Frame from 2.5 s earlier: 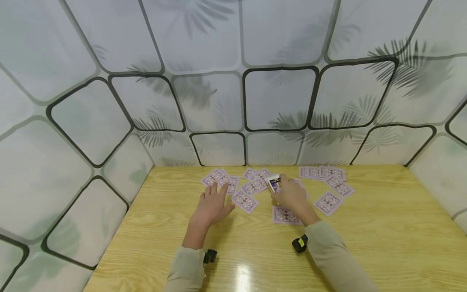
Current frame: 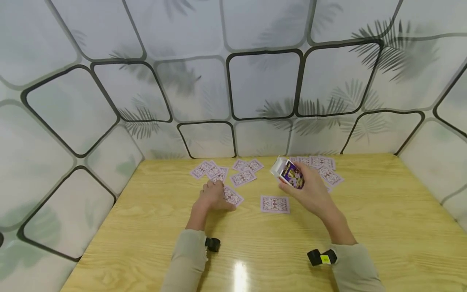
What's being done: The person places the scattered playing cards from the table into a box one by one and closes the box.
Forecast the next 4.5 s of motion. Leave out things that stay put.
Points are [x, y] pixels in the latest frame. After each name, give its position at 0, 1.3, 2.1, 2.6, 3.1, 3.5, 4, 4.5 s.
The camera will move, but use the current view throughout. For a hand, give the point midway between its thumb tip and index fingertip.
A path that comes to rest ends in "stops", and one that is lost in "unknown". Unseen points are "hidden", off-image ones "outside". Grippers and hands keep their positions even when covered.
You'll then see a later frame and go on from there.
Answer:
purple playing card box: [291, 174] [287, 180] [284, 182] [283, 182] stops
purple-backed playing card: [231, 196] [231, 190] [247, 172] [254, 173] [256, 177] [256, 177] [258, 179] [261, 179]
left hand: [229, 197] [225, 178] [231, 166] [242, 172] [243, 172] [245, 173] [248, 173] [251, 176]
right hand: [285, 173] [284, 179] [278, 180] [276, 180] stops

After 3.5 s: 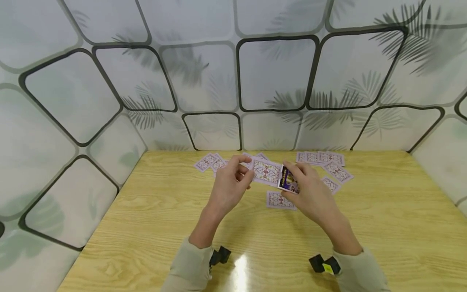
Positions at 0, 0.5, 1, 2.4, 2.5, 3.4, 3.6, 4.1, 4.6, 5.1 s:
purple-backed playing card: [265, 172] [267, 173] [270, 174] [273, 175] [275, 174] hidden hidden hidden hidden hidden
left hand: [253, 167] [256, 167] [259, 170] [267, 174] [267, 175] [267, 175] [264, 173] [255, 169] [216, 163] [202, 163]

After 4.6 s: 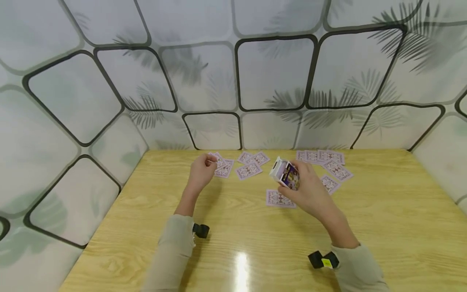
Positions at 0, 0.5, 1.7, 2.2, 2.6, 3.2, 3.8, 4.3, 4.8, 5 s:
purple playing card box: [288, 174] [289, 176] [289, 178] [287, 178] [287, 178] [287, 179] [285, 183] stops
purple-backed playing card: [206, 161] [206, 161] [205, 171] [211, 180] [218, 191] [235, 203] [241, 194] [245, 181] [250, 172] [255, 176]
left hand: [216, 162] [203, 162] [201, 175] [207, 187] [212, 194] [228, 201] [236, 184] [237, 170] [241, 165] [245, 168]
right hand: [286, 175] [285, 176] [284, 178] [283, 178] [284, 178] [283, 180] [281, 183] [281, 183] stops

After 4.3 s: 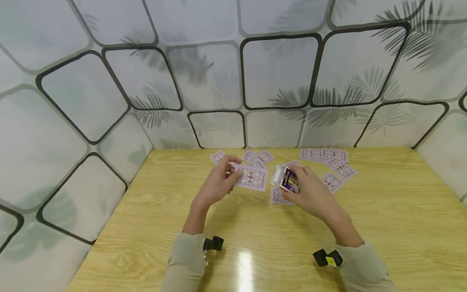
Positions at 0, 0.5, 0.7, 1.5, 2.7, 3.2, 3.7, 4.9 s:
purple-backed playing card: [251, 178] [257, 168] [261, 173] [264, 177] [267, 178] [270, 178] [274, 178] [278, 178]
left hand: [242, 168] [246, 162] [251, 165] [253, 168] [258, 167] [262, 170] [268, 176] [285, 197]

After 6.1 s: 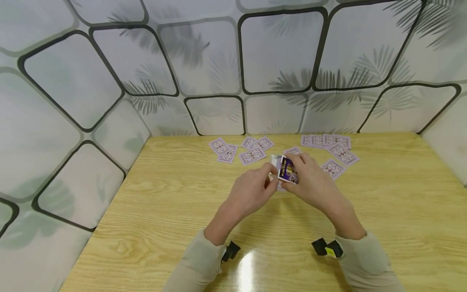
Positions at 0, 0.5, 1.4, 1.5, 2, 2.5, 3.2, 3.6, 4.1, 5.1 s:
purple playing card box: [290, 170] [296, 166] [300, 164] [300, 163] [301, 164] [300, 164] [300, 165] [300, 165] [300, 165] [296, 166]
purple-backed playing card: [282, 187] [282, 187] [287, 184] [287, 184] [278, 189] [274, 192] [270, 193] [268, 191] [264, 184] [258, 158]
left hand: [276, 177] [275, 179] [277, 182] [277, 187] [266, 190] [263, 192] [262, 193] [260, 188] [259, 181] [248, 150]
right hand: [284, 169] [292, 166] [297, 164] [297, 164] [296, 164] [297, 165] [296, 165] [296, 165] stops

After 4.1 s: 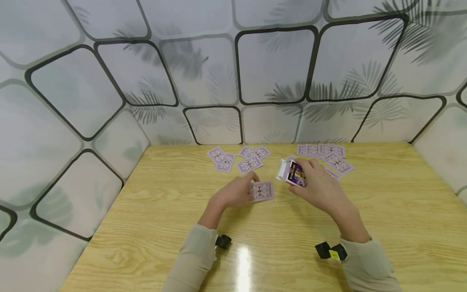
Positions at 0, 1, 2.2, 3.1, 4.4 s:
purple-backed playing card: [260, 191] [255, 166] [266, 168] [268, 171] [274, 174]
left hand: [256, 189] [245, 159] [255, 163] [258, 163] [264, 167]

